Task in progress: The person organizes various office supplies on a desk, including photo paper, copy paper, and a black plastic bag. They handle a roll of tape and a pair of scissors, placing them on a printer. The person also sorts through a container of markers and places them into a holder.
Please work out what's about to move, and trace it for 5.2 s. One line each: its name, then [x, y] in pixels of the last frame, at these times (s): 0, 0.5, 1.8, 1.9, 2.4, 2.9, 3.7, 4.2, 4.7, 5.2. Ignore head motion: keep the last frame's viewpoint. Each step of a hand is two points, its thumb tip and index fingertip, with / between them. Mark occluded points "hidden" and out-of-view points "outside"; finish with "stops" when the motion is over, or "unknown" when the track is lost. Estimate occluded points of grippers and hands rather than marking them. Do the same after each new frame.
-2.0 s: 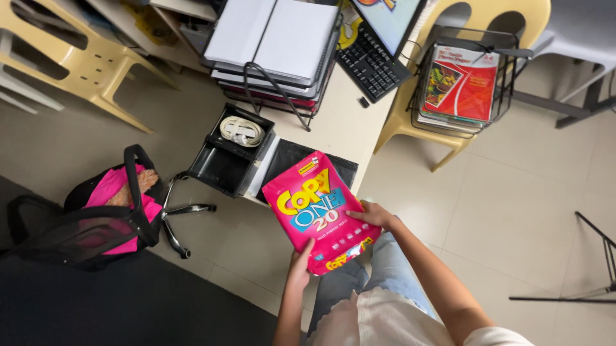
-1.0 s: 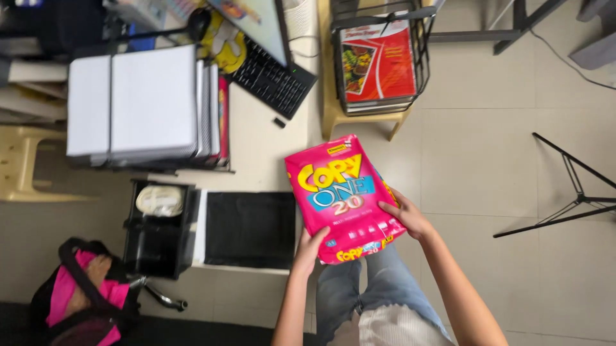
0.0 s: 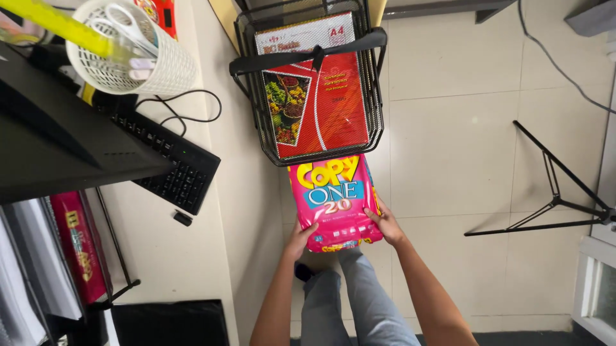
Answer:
flat black plastic packet: [168, 325] [168, 325] [168, 325] [168, 325] [168, 325] [168, 325] [162, 288] [185, 304] [273, 239] [342, 171]
left hand: [318, 223]/[309, 208] [310, 181]/[302, 174] [300, 172]/[298, 170] [299, 168]/[299, 167] [298, 177]/[307, 173] [238, 280]/[234, 265] [196, 312]/[185, 313] [173, 344]/[172, 331] [253, 273]/[247, 258] [321, 189]/[311, 179]
right hand: [364, 209]/[371, 189] [359, 169]/[361, 162] [363, 160]/[361, 156] [365, 158]/[361, 156] [371, 166]/[358, 165] [245, 258]/[235, 252] [206, 283]/[203, 264] [228, 300]/[225, 285] [313, 257]/[314, 237] [374, 185]/[374, 173]

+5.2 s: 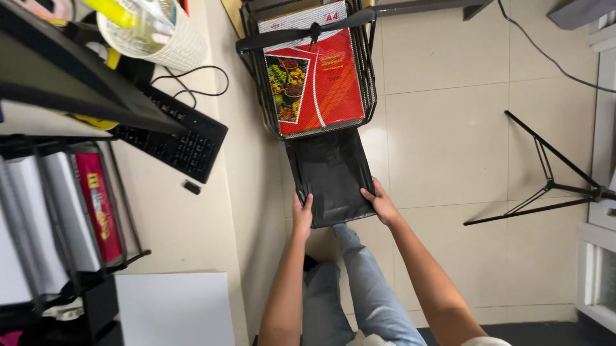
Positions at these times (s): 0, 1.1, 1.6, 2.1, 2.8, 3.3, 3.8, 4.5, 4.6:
flat black plastic packet: [331, 176] [331, 163] hidden hidden hidden hidden hidden hidden hidden
stack of white paper sheets: [173, 309] [173, 309] [173, 309] [173, 309] [168, 298] [181, 285] [188, 296] [185, 292] [182, 296]
left hand: [311, 193]/[302, 185] [310, 165]/[307, 164] [299, 154]/[294, 154] [301, 205]/[302, 197] [197, 342]/[186, 341] [204, 327]/[200, 325] [222, 329]/[213, 334] [202, 337]/[197, 336] [200, 340]/[197, 334]
right hand: [361, 188]/[361, 177] [359, 146]/[359, 142] [352, 146]/[353, 141] [340, 207]/[337, 196] [210, 286]/[192, 275] [193, 281]/[193, 256] [184, 284]/[180, 262] [181, 282]/[183, 257] [183, 283]/[176, 260]

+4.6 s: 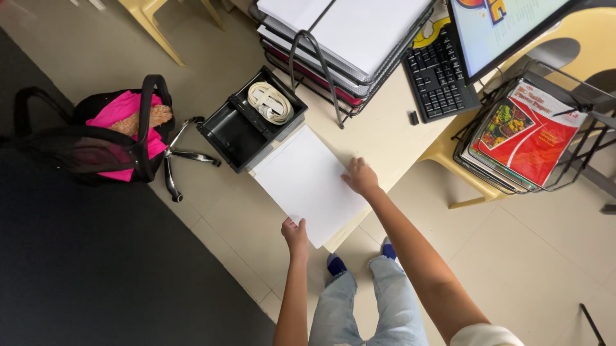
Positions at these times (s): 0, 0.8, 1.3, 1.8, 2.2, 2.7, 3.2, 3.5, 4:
stack of white paper sheets: [309, 185] [341, 208] [340, 183] [334, 173] [441, 198] [514, 184] [531, 170] [536, 165] [534, 157]
left hand: [304, 219]/[298, 214] [319, 218]/[302, 207] [313, 193]/[302, 183] [311, 184]/[306, 176] [408, 199]/[403, 192] [471, 178]/[470, 166] [475, 174]/[479, 160] [476, 169]/[480, 155] [468, 169]/[465, 155]
right hand: [343, 176]/[356, 160] [370, 214]/[371, 203] [374, 184]/[376, 173] [378, 184]/[381, 175] [459, 229]/[461, 226] [524, 214]/[528, 213] [534, 204]/[537, 203] [536, 196]/[538, 196] [535, 188]/[550, 187]

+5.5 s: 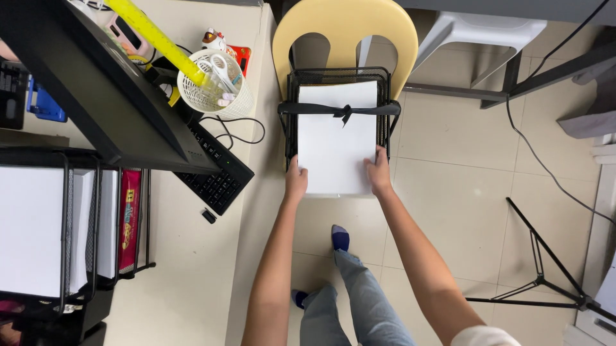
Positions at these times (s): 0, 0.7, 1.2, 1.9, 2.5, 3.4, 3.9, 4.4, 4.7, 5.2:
stack of white paper sheets: [337, 140] [335, 138] [313, 177] stops
open black case with coiled white cable: [72, 322] [72, 322] [72, 322] [72, 322] outside outside outside outside outside outside
small black marker cap: [208, 215] [208, 215] [208, 215] [208, 215] [208, 215] [208, 215] [204, 226] outside outside outside
left hand: [304, 168]/[297, 153] [310, 186]/[301, 172] [250, 301]/[246, 288] outside outside outside outside outside outside outside
right hand: [365, 159]/[370, 147] [357, 170]/[374, 148] [258, 308]/[241, 291] outside [140, 337]/[124, 325] [192, 332]/[180, 327] [220, 236]/[207, 225] [164, 340]/[149, 332] outside outside

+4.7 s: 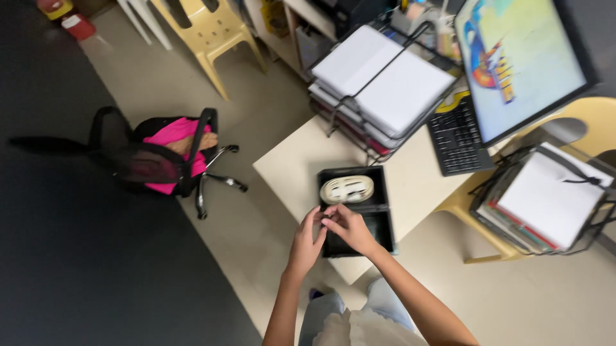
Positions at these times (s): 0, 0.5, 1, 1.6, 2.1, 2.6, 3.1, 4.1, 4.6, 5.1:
small black marker cap: [324, 218] [253, 220] [221, 152] [233, 72] [261, 18] outside outside outside outside outside
black marker: hidden hidden hidden outside outside outside [383, 12] outside outside outside
left hand: [325, 227]/[318, 208] [259, 225]/[255, 214] [230, 162]/[225, 155] [240, 92]/[239, 81] [268, 42]/[273, 30] [323, 14]/[325, 11] [342, 8]/[346, 5] outside outside outside
right hand: [325, 222]/[327, 214] [270, 213]/[269, 214] [236, 158]/[239, 160] [233, 83]/[245, 85] [265, 39]/[269, 34] outside [379, 19]/[391, 11] outside outside outside

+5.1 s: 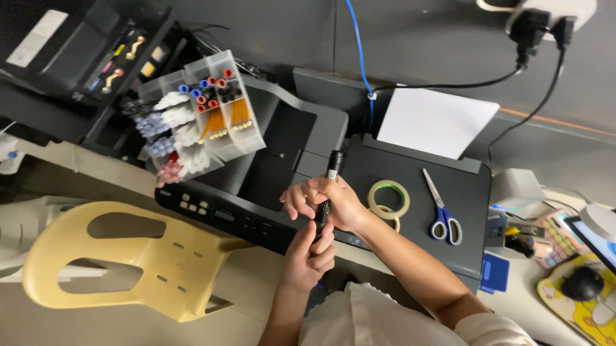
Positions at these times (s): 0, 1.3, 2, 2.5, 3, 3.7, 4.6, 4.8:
black marker: [328, 187] [217, 108] [220, 107] [208, 98] [254, 92] [229, 92] [228, 103] [232, 106]
left hand: [309, 223]/[324, 235] [231, 129]/[224, 118] [227, 118]/[230, 111] [192, 108]/[179, 94] [218, 118]/[218, 102] [233, 114]/[228, 98] [237, 119]/[231, 111] [240, 114]/[229, 110]
right hand: [312, 182]/[328, 200] [279, 174]/[272, 160] [282, 176]/[274, 165] [264, 127]/[260, 111] [266, 91]/[273, 80] [221, 95]/[234, 86] [228, 107]/[241, 101] [232, 104]/[245, 98]

